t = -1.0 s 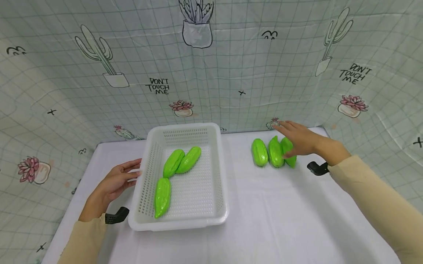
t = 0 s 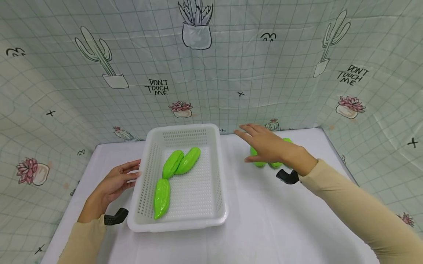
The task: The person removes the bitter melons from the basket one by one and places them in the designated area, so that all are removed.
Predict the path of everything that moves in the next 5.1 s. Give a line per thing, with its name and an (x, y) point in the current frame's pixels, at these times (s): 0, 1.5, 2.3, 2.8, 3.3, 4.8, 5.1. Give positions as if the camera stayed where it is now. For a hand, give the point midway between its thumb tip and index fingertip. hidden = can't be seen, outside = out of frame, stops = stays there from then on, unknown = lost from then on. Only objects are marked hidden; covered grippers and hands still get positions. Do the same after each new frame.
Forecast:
right hand: (241, 146) (196, 155) (187, 158) (188, 159) (188, 162) (191, 165) (193, 163)

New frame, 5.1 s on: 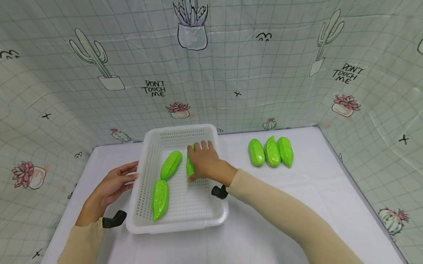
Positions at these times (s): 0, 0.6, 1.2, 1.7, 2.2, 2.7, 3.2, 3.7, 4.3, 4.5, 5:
green bitter melon: (191, 166) (206, 154) (228, 151) (243, 158) (251, 168) (257, 179) (260, 182) stops
right hand: (191, 163) (206, 153) (227, 150) (242, 156) (251, 167) (256, 177) unknown

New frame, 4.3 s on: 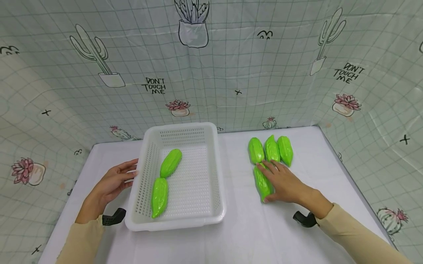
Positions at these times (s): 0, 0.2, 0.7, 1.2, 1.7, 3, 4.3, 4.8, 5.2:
right hand: (260, 182) (260, 182) (259, 180) (250, 164) (233, 155) (188, 153) (172, 159) (173, 162) (170, 162)

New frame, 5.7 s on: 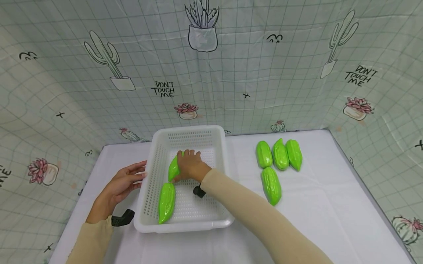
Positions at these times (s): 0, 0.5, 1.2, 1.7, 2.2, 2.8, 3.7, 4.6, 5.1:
green bitter melon: (174, 168) (175, 169) (182, 163) (193, 162) (207, 162) (231, 160) (266, 168) (290, 178) (293, 186)
right hand: (179, 166) (179, 166) (183, 163) (194, 162) (207, 163) (231, 162) (265, 167) (289, 177) (290, 186)

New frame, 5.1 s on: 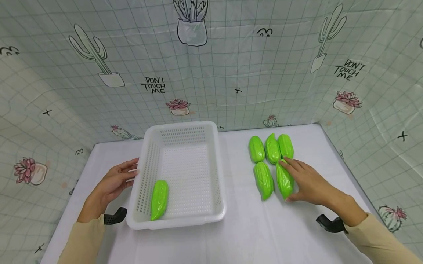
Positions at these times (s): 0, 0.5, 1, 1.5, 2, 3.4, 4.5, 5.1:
right hand: (282, 180) (281, 183) (279, 182) (277, 181) (277, 180) (272, 170) (221, 159) (192, 167)

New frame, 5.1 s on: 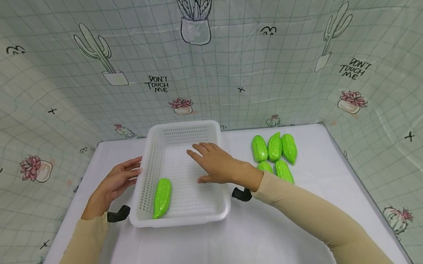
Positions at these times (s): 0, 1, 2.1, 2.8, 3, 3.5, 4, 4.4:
green bitter melon: (163, 197) (163, 197) (161, 198) (160, 200) (161, 199) (161, 198) (170, 188) (186, 175)
right hand: (195, 166) (172, 185) (161, 198) (164, 197) (163, 198) (163, 199) (170, 188) (185, 175)

